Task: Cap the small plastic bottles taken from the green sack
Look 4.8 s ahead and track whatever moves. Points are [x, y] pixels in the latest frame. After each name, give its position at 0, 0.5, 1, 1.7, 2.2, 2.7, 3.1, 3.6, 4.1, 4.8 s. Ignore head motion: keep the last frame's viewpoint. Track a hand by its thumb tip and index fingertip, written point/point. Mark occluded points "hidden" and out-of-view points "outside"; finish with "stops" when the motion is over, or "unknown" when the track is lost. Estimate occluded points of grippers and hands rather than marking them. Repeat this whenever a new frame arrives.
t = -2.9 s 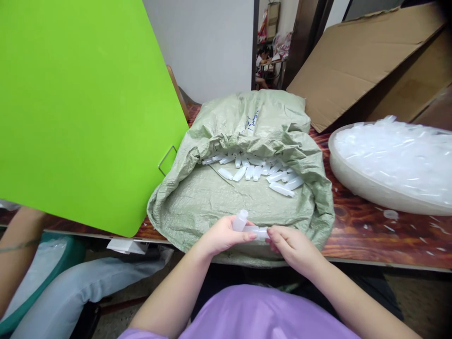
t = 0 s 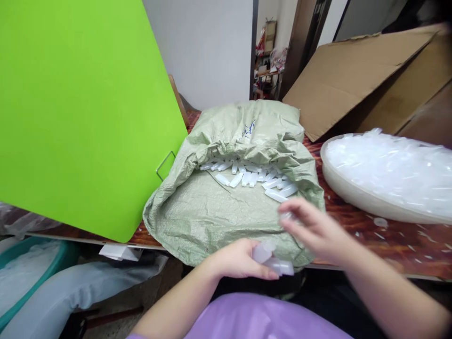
pair of small translucent plastic bottles: [271, 259] [261, 268] [257, 296] [278, 309] [279, 296] [286, 311] [275, 302] [262, 296] [269, 267] hidden
small clear bottle cap: [287, 218] [262, 242] [271, 261] [286, 290] [290, 288] [294, 301] [280, 282] hidden hidden hidden
left hand: [277, 280]/[275, 266] [264, 294]/[268, 277] [259, 318]/[266, 320] [284, 336]/[269, 329] [287, 327]/[270, 309] outside/[277, 322] [277, 335]/[262, 314] [276, 323]/[265, 304] [282, 280]/[272, 263] [234, 267]/[231, 244]
right hand: [289, 217]/[282, 208] [261, 251]/[252, 239] unknown

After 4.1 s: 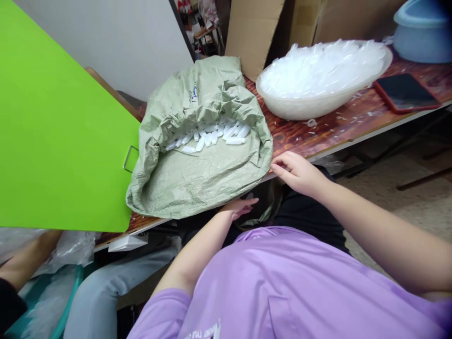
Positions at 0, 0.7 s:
left hand: [258, 199]/[252, 195] [208, 200]/[205, 189]
right hand: [273, 167]/[273, 170] [284, 149]/[284, 146]

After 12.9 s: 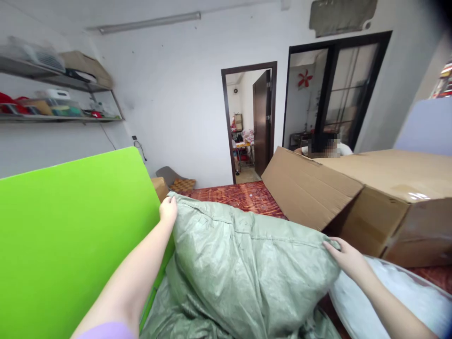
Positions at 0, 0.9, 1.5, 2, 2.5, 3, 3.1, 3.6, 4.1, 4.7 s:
green woven sack: [247, 273] [269, 251] [262, 265] [255, 279] [255, 274] [252, 263] [250, 263] [253, 263] [250, 263] [257, 279]
left hand: [175, 198]/[177, 201] [130, 160]/[129, 159] unknown

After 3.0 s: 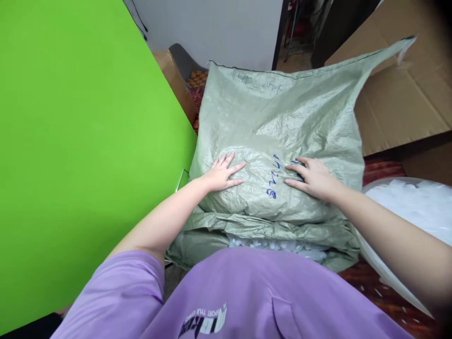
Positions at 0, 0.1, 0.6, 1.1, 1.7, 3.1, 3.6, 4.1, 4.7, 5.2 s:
left hand: [243, 182]/[245, 164] [244, 173]/[245, 157] [256, 189]/[254, 155] [244, 165]/[243, 169] [246, 117]/[251, 114] unknown
right hand: [287, 180]/[287, 167] [284, 172]/[285, 166] [299, 128]/[301, 131] [266, 224]/[260, 217] [307, 131]/[292, 120] unknown

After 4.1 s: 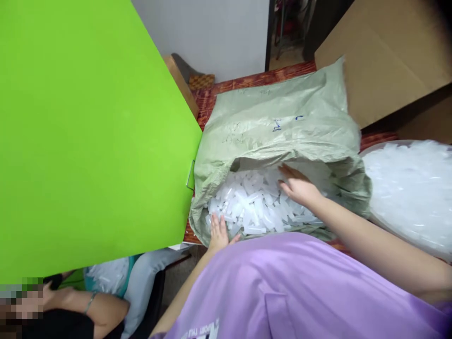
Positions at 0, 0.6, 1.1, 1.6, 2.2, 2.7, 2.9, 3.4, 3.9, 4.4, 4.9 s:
left hand: [238, 234]/[220, 214] [253, 220]/[243, 195] [248, 214]/[240, 192] [268, 233]/[254, 210] [265, 215]/[254, 196] [258, 226]/[255, 208] [256, 226]/[257, 210] [261, 223]/[258, 207] [264, 221]/[259, 204] [265, 226]/[254, 210] [262, 238]/[251, 224]
right hand: [279, 183]/[278, 170] [273, 214]/[279, 193] [276, 209]/[273, 192] [308, 219]/[299, 206] [297, 211]/[290, 197] [308, 238]/[308, 222] [307, 243]/[307, 232] [316, 249]/[308, 238] [316, 248]/[310, 236] [336, 229]/[330, 219] [324, 203]/[325, 197]

